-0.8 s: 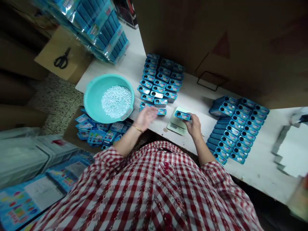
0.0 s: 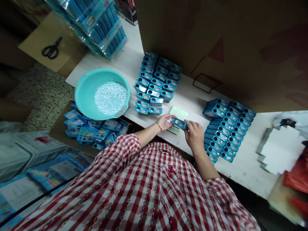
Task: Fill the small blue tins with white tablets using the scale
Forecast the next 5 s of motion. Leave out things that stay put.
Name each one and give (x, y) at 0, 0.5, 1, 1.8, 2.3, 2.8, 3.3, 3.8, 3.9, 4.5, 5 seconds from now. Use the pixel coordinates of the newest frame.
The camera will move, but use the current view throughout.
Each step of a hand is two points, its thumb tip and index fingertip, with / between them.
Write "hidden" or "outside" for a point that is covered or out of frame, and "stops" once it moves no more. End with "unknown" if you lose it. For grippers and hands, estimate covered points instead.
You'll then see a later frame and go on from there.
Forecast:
handful of white tablets: (169, 120) (168, 120) (153, 125) (154, 125) (162, 121) (165, 118) (167, 118) (156, 123) (155, 125) (153, 127) (156, 132)
small blue tin: (180, 124) (185, 121) (182, 120) (182, 120) (182, 120) (173, 120) (178, 121) (180, 118) stops
left hand: (170, 115)/(175, 115) (169, 115)/(173, 115) (154, 120)/(157, 120) (155, 123)/(158, 119) (164, 119)/(166, 117) (165, 112)/(171, 112) (168, 114)/(172, 114) (157, 119)/(160, 119) (156, 121)/(160, 121) (154, 124)/(158, 122) (159, 130)/(162, 128)
right hand: (184, 129)/(183, 119) (186, 125)/(189, 119) (186, 129)/(196, 119) (184, 127)/(190, 117) (184, 128)/(188, 122) (177, 126)/(176, 118) (182, 127)/(182, 119) (181, 124)/(187, 116) (183, 129)/(188, 121) (197, 132)/(197, 128) (180, 127)/(184, 119)

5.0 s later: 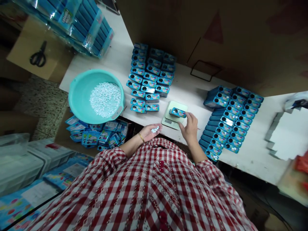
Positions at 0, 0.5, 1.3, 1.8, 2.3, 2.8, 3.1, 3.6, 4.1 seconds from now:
handful of white tablets: (154, 130) (142, 127) (151, 126) (158, 128) (160, 139) (160, 136) (155, 126) (164, 125) (152, 124)
small blue tin: (178, 113) (182, 73) (182, 69) stops
small blue tin: (218, 103) (218, 103) (199, 105) (179, 112) stops
left hand: (158, 127)/(160, 125) (144, 125)/(145, 121) (154, 124)/(157, 121) (161, 126)/(164, 123) (163, 138)/(168, 133) (162, 133)/(166, 132) (157, 122)/(160, 121) (164, 118)/(168, 120) (153, 117)/(155, 119)
right hand: (179, 122)/(183, 114) (186, 77)/(187, 70) (201, 108)/(198, 107) (173, 127)/(171, 121) (164, 138)/(161, 136) (176, 130)/(175, 125) (185, 116)/(188, 109) (177, 119)/(175, 113) (180, 115)/(181, 109)

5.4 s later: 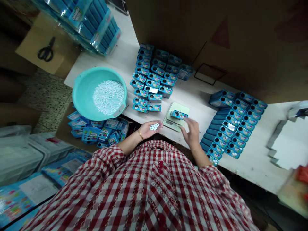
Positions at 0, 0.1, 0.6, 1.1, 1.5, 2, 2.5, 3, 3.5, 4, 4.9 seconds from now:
handful of white tablets: (154, 127) (156, 131) (155, 139) (157, 134) (159, 120) (164, 117) (165, 118) (153, 126) stops
small blue tin: (180, 116) (180, 116) (180, 116) (180, 116) (174, 116) (176, 118) (179, 117) (181, 115) (181, 115) (179, 114) (183, 80)
left hand: (157, 124)/(161, 122) (158, 129)/(163, 126) (158, 135)/(162, 133) (160, 129)/(163, 130) (160, 115)/(163, 115) (165, 111)/(168, 112) (167, 112)/(168, 114) (155, 121)/(157, 121) stops
right hand: (178, 127)/(181, 119) (168, 135)/(166, 130) (160, 140)/(158, 137) (167, 134)/(166, 128) (177, 120)/(177, 112) (178, 125)/(174, 118) (180, 122)/(181, 114) (185, 130)/(186, 124) (193, 128)/(198, 122) (180, 119)/(183, 110) (221, 103)/(220, 103)

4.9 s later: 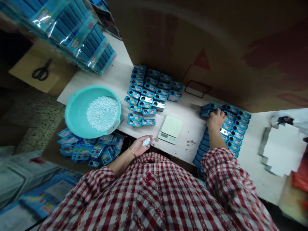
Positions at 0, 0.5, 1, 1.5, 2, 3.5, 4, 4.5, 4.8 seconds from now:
handful of white tablets: (146, 142) (154, 142) (149, 155) (149, 156) (151, 138) (150, 148) (148, 153) (151, 152) (153, 148)
small blue tin: (212, 113) (170, 129) stops
left hand: (148, 137)/(152, 137) (156, 139)/(160, 137) (152, 154)/(156, 149) (152, 154)/(156, 149) (152, 132)/(156, 132) (152, 143)/(156, 142) (152, 148)/(156, 148) (155, 147)/(157, 147) (157, 142)/(158, 143)
right hand: (210, 115)/(209, 115) (170, 134)/(166, 131) (153, 155)/(151, 151) (153, 154)/(152, 153) (174, 133)/(175, 127) (158, 151)/(155, 146) (154, 154)/(152, 152) (155, 156)/(152, 154) (158, 151)/(155, 149)

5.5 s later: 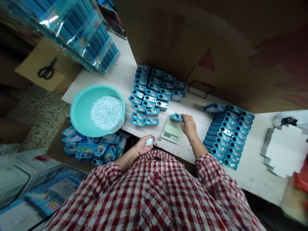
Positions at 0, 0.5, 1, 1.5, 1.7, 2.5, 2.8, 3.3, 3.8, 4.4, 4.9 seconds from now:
handful of white tablets: (150, 142) (147, 142) (155, 141) (150, 147) (150, 148) (164, 138) (163, 132) (150, 137) (153, 152) (147, 145) (154, 145)
small blue tin: (177, 118) (177, 100) stops
small blue tin: (216, 108) (214, 108) (178, 126) (178, 128) (178, 128) (178, 128) (178, 128) (178, 128) (178, 128) (176, 107) (175, 107)
left hand: (153, 135)/(154, 138) (150, 136)/(152, 137) (156, 136)/(159, 137) (154, 141)/(158, 141) (153, 143)/(156, 143) (166, 132)/(170, 133) (165, 127)/(170, 126) (152, 133)/(157, 131) (157, 146)/(159, 146) (149, 139)/(152, 139) (166, 131)/(166, 128)
right hand: (179, 121)/(180, 115) (215, 109)/(218, 102) (182, 130)/(181, 122) (154, 150)/(151, 146) (155, 151)/(153, 148) (170, 136)/(166, 133) (178, 128)/(175, 126) (187, 130)/(183, 128) (160, 151)/(156, 147) (179, 112)/(180, 106) (215, 159)/(214, 156)

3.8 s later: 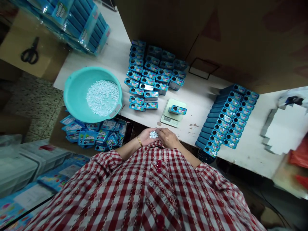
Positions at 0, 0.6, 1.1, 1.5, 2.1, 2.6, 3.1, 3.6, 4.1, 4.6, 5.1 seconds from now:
handful of white tablets: (154, 135) (147, 128) (154, 128) (161, 127) (169, 126) (162, 126) (163, 126) (163, 125) (167, 125) (158, 123) (158, 124)
small blue tin: (178, 110) (176, 89) stops
small blue tin: (210, 152) (210, 152) (210, 152) (210, 149) (199, 122) (196, 116) (196, 116) (196, 116) (196, 116) (181, 107) (173, 96)
left hand: (157, 129)/(160, 129) (149, 123)/(152, 122) (166, 115)/(166, 112) (179, 120)/(179, 116) (174, 123)/(176, 122) (165, 122)/(169, 122) (165, 122)/(170, 121) (166, 121)/(170, 120) (169, 121)/(174, 120) (160, 119)/(165, 117) (160, 120)/(165, 118)
right hand: (161, 133)/(157, 130) (179, 94)/(180, 88) (216, 139)/(215, 136) (208, 155)/(206, 150) (195, 124)/(191, 123) (208, 133)/(205, 129) (206, 124)/(205, 119) (204, 120)/(202, 116) (193, 118)/(188, 114) (183, 111)/(183, 104) (208, 138)/(209, 134)

